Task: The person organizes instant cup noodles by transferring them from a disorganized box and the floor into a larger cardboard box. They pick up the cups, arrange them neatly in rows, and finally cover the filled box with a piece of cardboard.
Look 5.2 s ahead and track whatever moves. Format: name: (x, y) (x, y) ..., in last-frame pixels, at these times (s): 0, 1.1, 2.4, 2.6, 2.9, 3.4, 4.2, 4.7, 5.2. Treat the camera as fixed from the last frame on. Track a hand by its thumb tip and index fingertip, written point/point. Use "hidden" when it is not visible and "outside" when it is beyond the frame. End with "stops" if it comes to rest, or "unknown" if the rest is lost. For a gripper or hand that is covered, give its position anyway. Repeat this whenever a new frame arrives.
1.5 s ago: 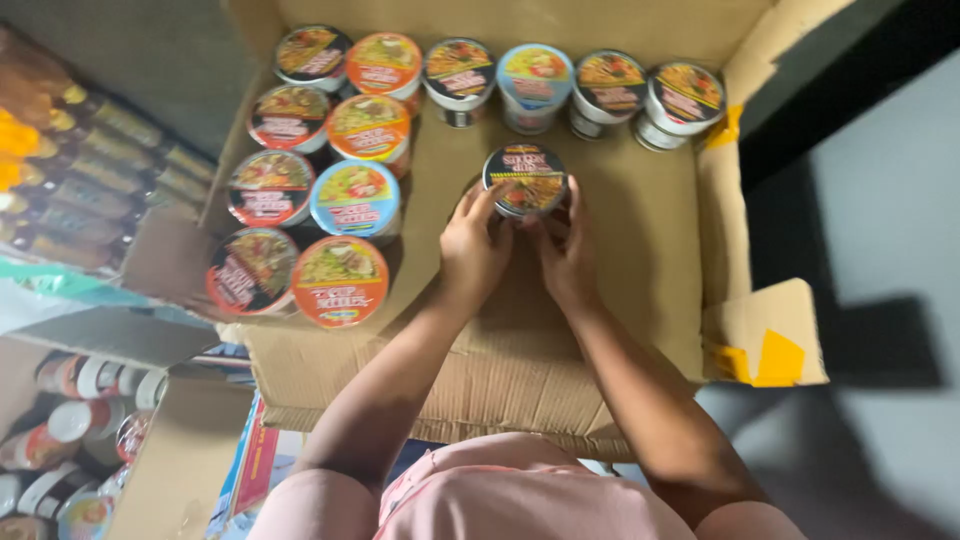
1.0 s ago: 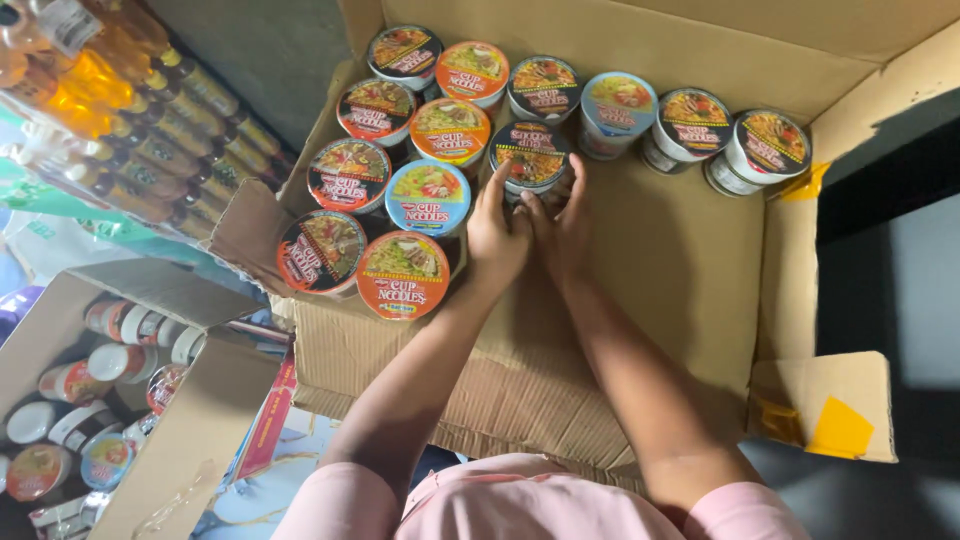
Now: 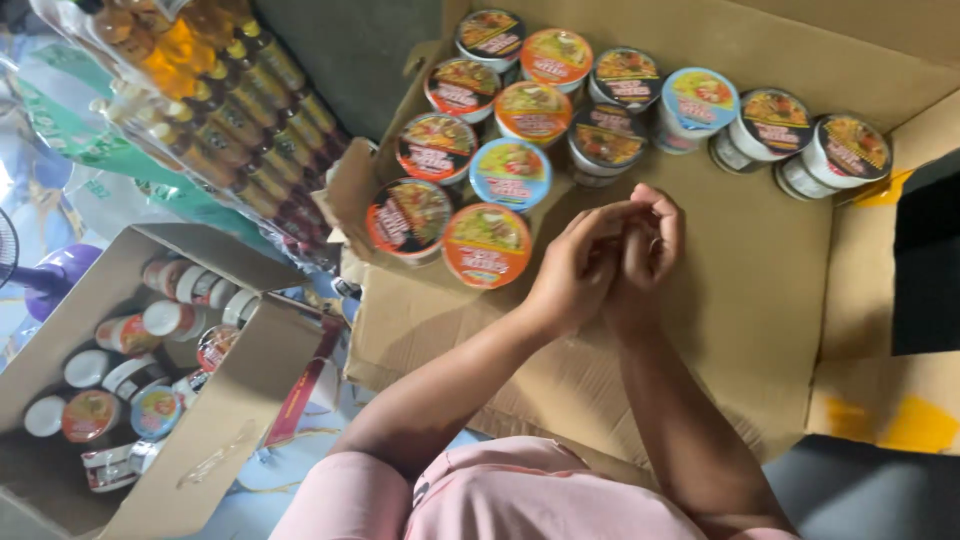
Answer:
dark red-lid noodle cup: (150, 455) (150, 455) (211, 403) (199, 395) (166, 386) (185, 359) (194, 368) (143, 297) (85, 242)
red-rimmed noodle cup: (218, 347) (218, 347) (218, 347) (218, 347) (218, 347) (207, 373) (222, 385) (198, 334) (251, 311)
black-lid white noodle cup: hidden (230, 325) (230, 325) (228, 331) (241, 335) (253, 341) (208, 325) (188, 275) (237, 286)
left hand: (612, 255)/(637, 209) (166, 345)/(163, 336) (205, 418)/(202, 383) (195, 409)/(188, 374) (157, 396)/(164, 364) (185, 349)/(186, 357) (153, 358)/(198, 358) (108, 287)/(166, 289) (80, 213)/(191, 211)
right hand: (640, 221)/(644, 193) (162, 338)/(149, 329) (239, 380)/(233, 324) (239, 367)/(249, 306) (252, 365)/(257, 322) (256, 357)/(291, 320) (224, 323)/(222, 339) (212, 281)/(213, 276) (258, 332)/(303, 258)

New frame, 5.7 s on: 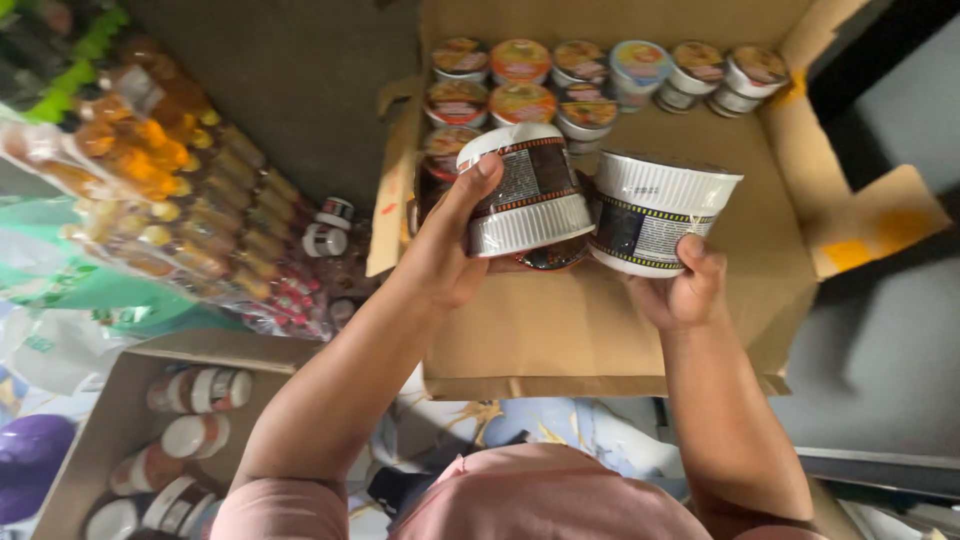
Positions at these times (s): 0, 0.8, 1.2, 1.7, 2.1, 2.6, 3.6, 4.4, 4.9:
dark red-lid noodle cup: (522, 189) (606, 100) (634, 48) (701, 35) (716, 32) (731, 2) (708, 46) (723, 6) outside
red-rimmed noodle cup: (547, 252) (595, 175) (605, 141) (641, 126) stops
black-lid white noodle cup: (660, 213) (691, 115) (696, 78) (745, 51) (728, 57) (747, 45) (795, 37) outside outside
left hand: (481, 162)/(523, 161) (567, 66)/(567, 69) (626, 101)/(588, 4) (682, 67)/outside (701, 54)/outside outside (663, 42)/(656, 37) (687, 62)/(684, 42) (682, 41)/(677, 40)
right hand: (692, 244)/(648, 198) (713, 123)/(665, 116) (710, 91)/(675, 75) (717, 102)/(744, 35) (700, 109)/(717, 51) (713, 93)/(751, 34) (739, 78)/(797, 49) (712, 63)/(715, 35) (692, 56)/(699, 26)

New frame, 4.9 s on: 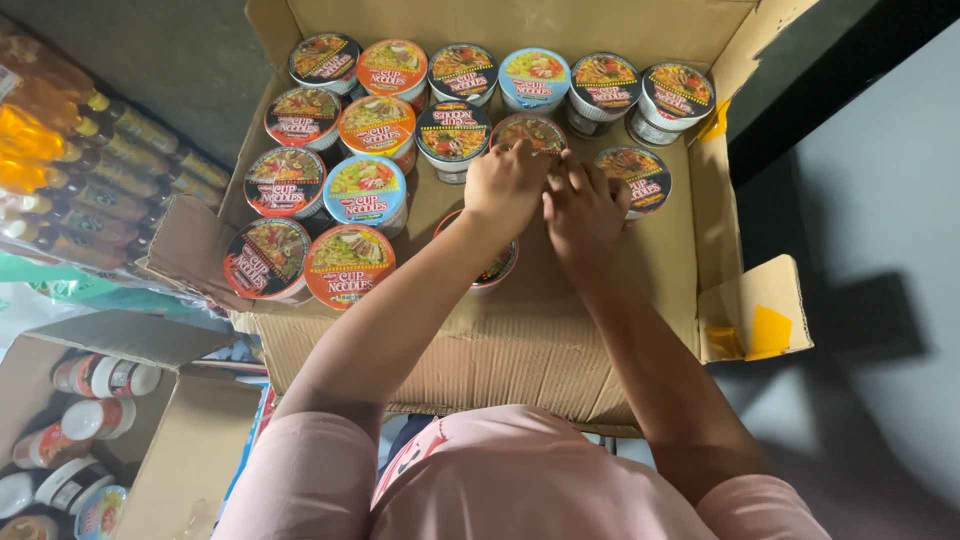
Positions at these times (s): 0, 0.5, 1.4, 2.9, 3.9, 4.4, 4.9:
dark red-lid noodle cup: (530, 144) (520, 142) (491, 157) (491, 157) hidden hidden hidden
red-rimmed noodle cup: (492, 258) (492, 258) (426, 223) (404, 209) (172, 433) hidden hidden
black-lid white noodle cup: (634, 180) (614, 189) (528, 236) (479, 220) hidden hidden hidden
left hand: (534, 178)/(533, 174) (530, 177)/(527, 166) (447, 265)/(454, 233) (420, 259)/(428, 217) outside (139, 460)/(131, 446) (193, 405)/(185, 386)
right hand: (548, 194)/(553, 164) (579, 219)/(619, 167) (523, 282)/(521, 230) (487, 271)/(473, 208) outside (150, 436)/(145, 420) (223, 393)/(234, 378)

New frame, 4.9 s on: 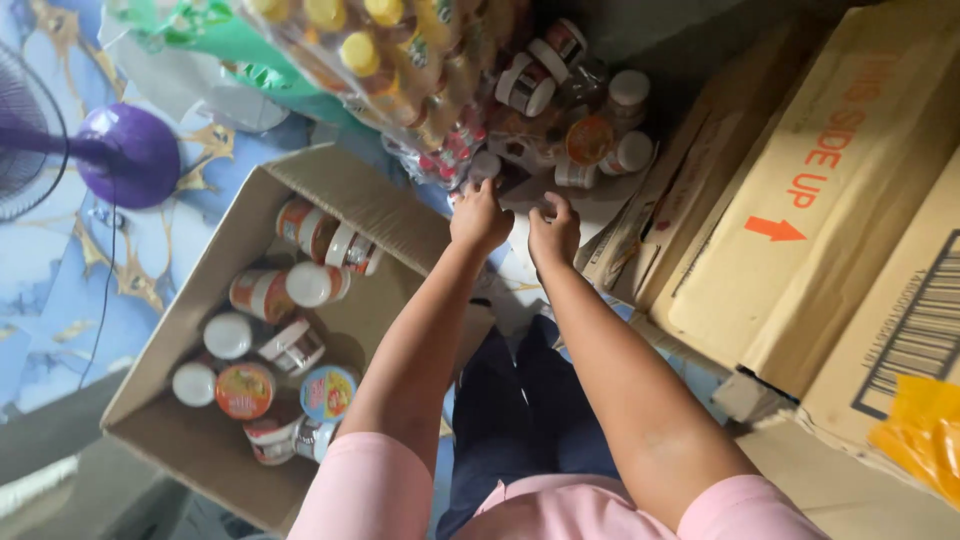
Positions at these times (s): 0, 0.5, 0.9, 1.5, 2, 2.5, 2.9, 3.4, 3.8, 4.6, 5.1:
dark-label noodle cup: (523, 85) (523, 85) (508, 117) (509, 123) (480, 167) (289, 291) (298, 309) (317, 298) stops
red-and-black-label noodle cup: (558, 46) (558, 46) (533, 84) (541, 90) (542, 141) (332, 260) (324, 275) (369, 258) stops
orange-lid noodle cup: (588, 141) (588, 141) (588, 141) (588, 141) (588, 141) (588, 141) (588, 141) (588, 141) (588, 141) (581, 181) (584, 183)
orange-and-white noodle cup: (627, 153) (627, 153) (627, 153) (627, 153) (627, 153) (627, 153) (627, 153) (627, 153) (627, 153) (622, 193) (623, 194)
left hand: (504, 214)/(496, 180) (515, 172)/(495, 122) (529, 159)/(497, 104) (525, 147)/(492, 110) (493, 207)/(462, 136) (327, 306)/(267, 270) (322, 317)/(277, 304) (429, 239)/(412, 206) (560, 201)/(556, 161) (586, 196)/(599, 171) (569, 219)/(590, 168)
right hand: (535, 209)/(549, 193) (538, 161)/(549, 166) (533, 102)/(550, 95) (525, 102)/(541, 99) (534, 161)/(529, 146) (329, 290)/(350, 239) (325, 301)/(345, 247) (474, 215)/(481, 201) (608, 201)/(607, 201) (601, 182)/(609, 184) (610, 178)/(625, 198)

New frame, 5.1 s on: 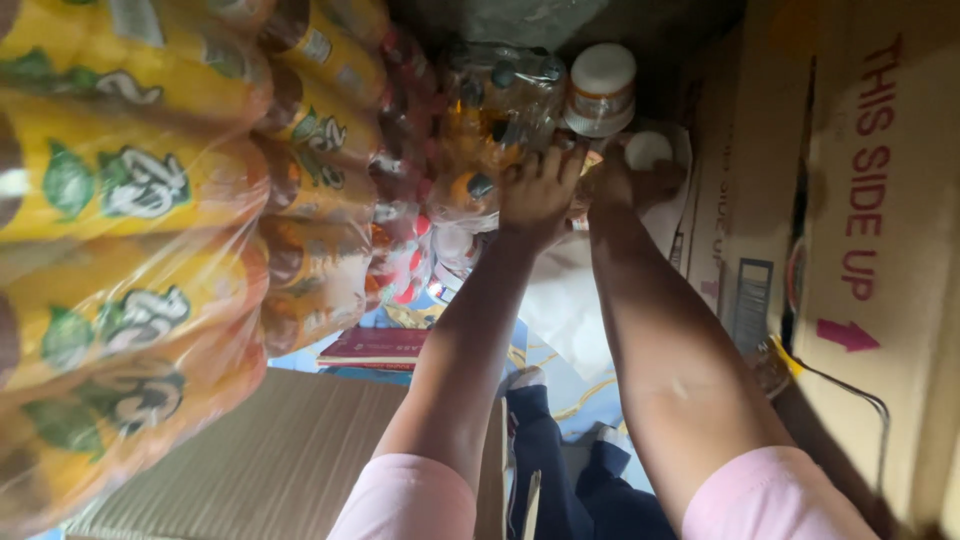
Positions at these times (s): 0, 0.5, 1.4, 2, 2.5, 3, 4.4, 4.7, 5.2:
orange-lid noodle cup: (578, 174) (509, 204) outside (306, 526) stops
orange-and-white noodle cup: (645, 158) (606, 194) (331, 477) (365, 421) stops
orange-label noodle cup: (383, 369) (383, 369) (383, 369) (383, 369) (383, 369) (383, 369) (408, 279) (240, 488) (214, 525)
orange-and-white noodle cup: (602, 89) (602, 89) (602, 89) (602, 89) (602, 89) (528, 43) (476, 248) (226, 480) (240, 497)
left hand: (576, 233)/(575, 144) (539, 262)/(470, 164) outside (399, 386)/(339, 334) (547, 199)/(529, 195) (518, 175)/(513, 188) (381, 296)/(362, 248) outside/(128, 521) outside
right hand: (612, 139)/(646, 156) (611, 208)/(657, 212) outside (472, 232)/(493, 210) (599, 68)/(593, 75) (544, 65)/(568, 41) (490, 276)/(455, 213) outside/(206, 484) outside

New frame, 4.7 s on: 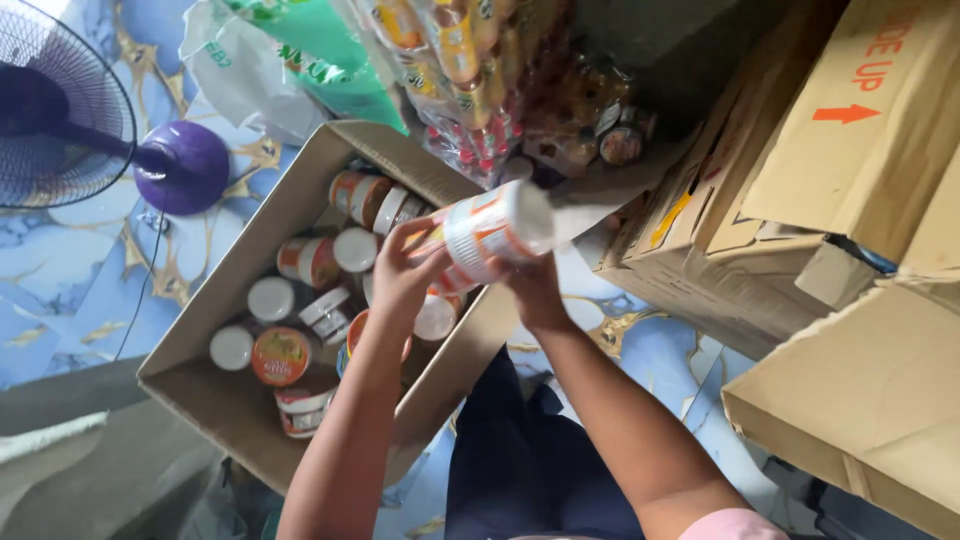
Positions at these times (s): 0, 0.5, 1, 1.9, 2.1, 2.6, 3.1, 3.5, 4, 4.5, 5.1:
orange-label noodle cup: (446, 262) (367, 301) (409, 253) (409, 253) (409, 253) (409, 253) (409, 253) (409, 253) (409, 253) (409, 253) hidden
orange-and-white noodle cup: (499, 228) (423, 276) (456, 249) stops
flat cardboard sheet: (600, 198) (600, 198) (600, 198) (636, 229) (643, 255) (629, 313) (636, 356) (678, 390) (719, 386) stops
orange-label white noodle cup: hidden hidden hidden hidden hidden hidden (728, 361) (728, 361) (728, 361) (728, 361) (737, 398)
black-lid noodle cup: hidden hidden hidden hidden hidden hidden (743, 351) (743, 351) (743, 351) (743, 351) (747, 398)
left hand: (452, 252)/(436, 224) (361, 304)/(336, 292) (585, 271)/(585, 248) (616, 310)/(613, 308) (617, 354)/(617, 347) (635, 418)/(631, 415) (651, 365)/(597, 339) (650, 376)/(635, 364) (625, 382)/(620, 363) (610, 341)/(603, 337) (644, 282)/(632, 270)
right hand: (501, 261)/(512, 215) (403, 314)/(430, 269) (577, 265)/(585, 248) (641, 279)/(645, 281) (630, 296)/(627, 304) (655, 363)/(654, 343) (669, 428)/(656, 401) (746, 446)/(728, 426) (731, 468)/(714, 445) (639, 415)/(643, 393) (673, 302)/(678, 289)

